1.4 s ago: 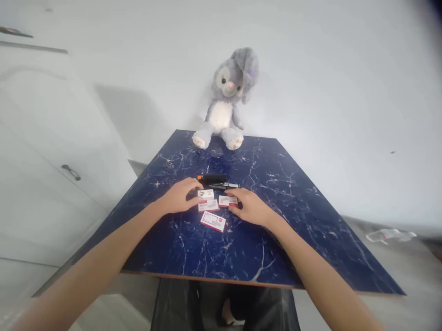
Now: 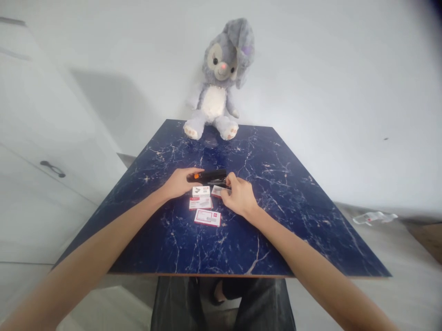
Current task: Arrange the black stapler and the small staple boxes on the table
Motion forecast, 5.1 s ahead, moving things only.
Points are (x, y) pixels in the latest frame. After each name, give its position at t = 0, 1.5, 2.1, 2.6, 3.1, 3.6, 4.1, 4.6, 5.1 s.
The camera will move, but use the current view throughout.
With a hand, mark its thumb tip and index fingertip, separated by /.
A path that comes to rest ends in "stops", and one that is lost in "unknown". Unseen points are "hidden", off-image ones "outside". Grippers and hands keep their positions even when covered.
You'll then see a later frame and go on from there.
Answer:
black stapler with orange tip: (210, 177) (211, 177) (211, 177) (211, 177) (211, 177) (211, 177) (225, 178) (249, 186) (245, 195)
small white staple box with black print: (201, 191) (201, 191) (201, 191) (201, 191) (201, 191) (201, 191) (201, 191) (235, 189) (255, 199)
red and white staple box: (220, 191) (220, 191) (220, 191) (220, 191) (235, 197) (223, 203) (244, 209) (247, 204) (240, 216)
red and white staple box: (207, 218) (207, 218) (223, 219) (221, 206) (220, 206) (221, 211) (242, 216) (245, 210) (238, 222)
red and white staple box: (200, 202) (213, 204) (216, 206) (220, 214) (219, 211) hidden hidden hidden hidden
left hand: (201, 185)/(203, 173) (202, 215)/(203, 204) (201, 216)/(208, 205) (211, 222)/(213, 195) (209, 213)/(214, 199) (212, 212)/(219, 195) (233, 212)/(242, 201) (219, 187)/(217, 181) (238, 230)/(238, 182)
right hand: (225, 190)/(226, 186) (225, 211)/(225, 206) (231, 225)/(231, 217) (237, 196)/(236, 184) (237, 205)/(240, 197) (234, 185)/(232, 176) (236, 183)/(236, 174) (266, 210)/(256, 182) (251, 222)/(243, 180)

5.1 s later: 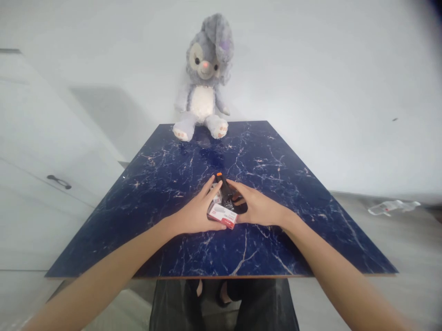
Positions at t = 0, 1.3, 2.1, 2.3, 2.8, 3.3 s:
black stapler with orange tip: (231, 193) (226, 188) (224, 189) (224, 188) (225, 187) (252, 177)
small white staple box with black print: (216, 198) (213, 183) (211, 179) (206, 181) (211, 181) (239, 170)
red and white staple box: (223, 215) (216, 203) (214, 199) (214, 199) (215, 200) (243, 182)
left hand: (223, 230)/(220, 180) (217, 219)/(211, 179) (202, 186)/(211, 178) (196, 182)/(204, 183) (216, 216)/(212, 177) (248, 199)/(247, 167)
right hand: (234, 221)/(225, 178) (235, 200)/(226, 179) (238, 197)/(229, 178) (238, 198)/(230, 176) (231, 207)/(227, 175) (263, 166)/(253, 168)

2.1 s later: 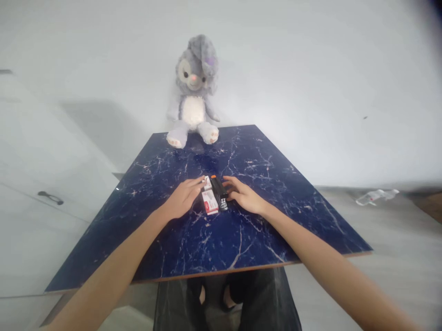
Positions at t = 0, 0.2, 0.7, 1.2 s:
black stapler with orange tip: (219, 191) (219, 191) (219, 190) (245, 179)
small white staple box with black print: (207, 183) (202, 185) (206, 185) (232, 173)
red and white staple box: (210, 201) (210, 201) (211, 202) (236, 184)
left hand: (198, 189)/(206, 182) (192, 186)/(199, 187) (213, 217)/(206, 181) (241, 199)/(239, 170)
right hand: (232, 198)/(223, 181) (232, 199)/(223, 179) (226, 207)/(221, 178) (252, 167)/(244, 170)

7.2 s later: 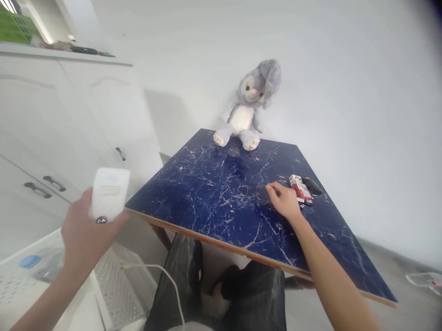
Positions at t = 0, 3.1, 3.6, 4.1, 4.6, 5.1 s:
right hand: (269, 187)/(267, 191) (312, 186)/(317, 183) (314, 187)/(317, 183) (308, 187)/(317, 183) (311, 184)/(313, 180) (309, 183)/(309, 179)

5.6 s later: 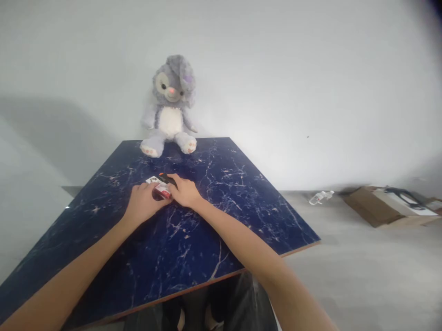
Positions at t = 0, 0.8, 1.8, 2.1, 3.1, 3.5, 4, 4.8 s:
black stapler with orange tip: (168, 179) (159, 181) (158, 182) (157, 182) (150, 179) (149, 179) (149, 178) (146, 176)
small white staple box with black print: (203, 176) (141, 183) (134, 188) (131, 191) (121, 192) stops
red and white staple box: (163, 191) (156, 191) (151, 191) stops
red and white staple box: hidden (143, 202) (149, 197) (154, 196) stops
right hand: (171, 185)/(168, 176) (159, 199)/(162, 192) (163, 200)/(166, 198) (169, 191)/(169, 186) (164, 183)/(166, 167) (163, 184)/(162, 174) (166, 183)/(166, 176) (173, 178)/(173, 179)

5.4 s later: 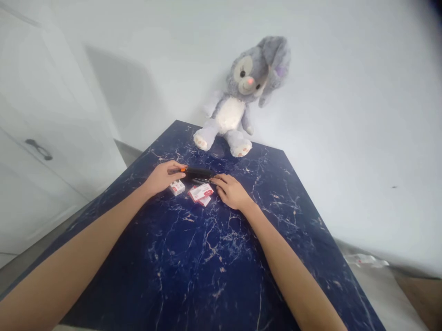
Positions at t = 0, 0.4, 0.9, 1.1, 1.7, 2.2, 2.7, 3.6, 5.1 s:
red and white staple box: (200, 191) (200, 191) (204, 190) (204, 183) (200, 183) (210, 191) (210, 192) (200, 181) (211, 190)
left hand: (187, 175)/(186, 169) (181, 168)/(185, 166) (200, 197)/(205, 189) (196, 190)/(203, 182) (194, 189)/(199, 186) (204, 197)/(210, 184) (204, 191)/(204, 180) (196, 179)/(193, 173) (206, 192)/(201, 186)
right hand: (220, 187)/(210, 181) (219, 188)/(214, 184) (222, 188)/(213, 183) (223, 186)/(216, 183) (230, 182)/(224, 179) (219, 195)/(218, 190) (221, 195)/(217, 192) (236, 190)/(239, 183) (231, 192)/(231, 190)

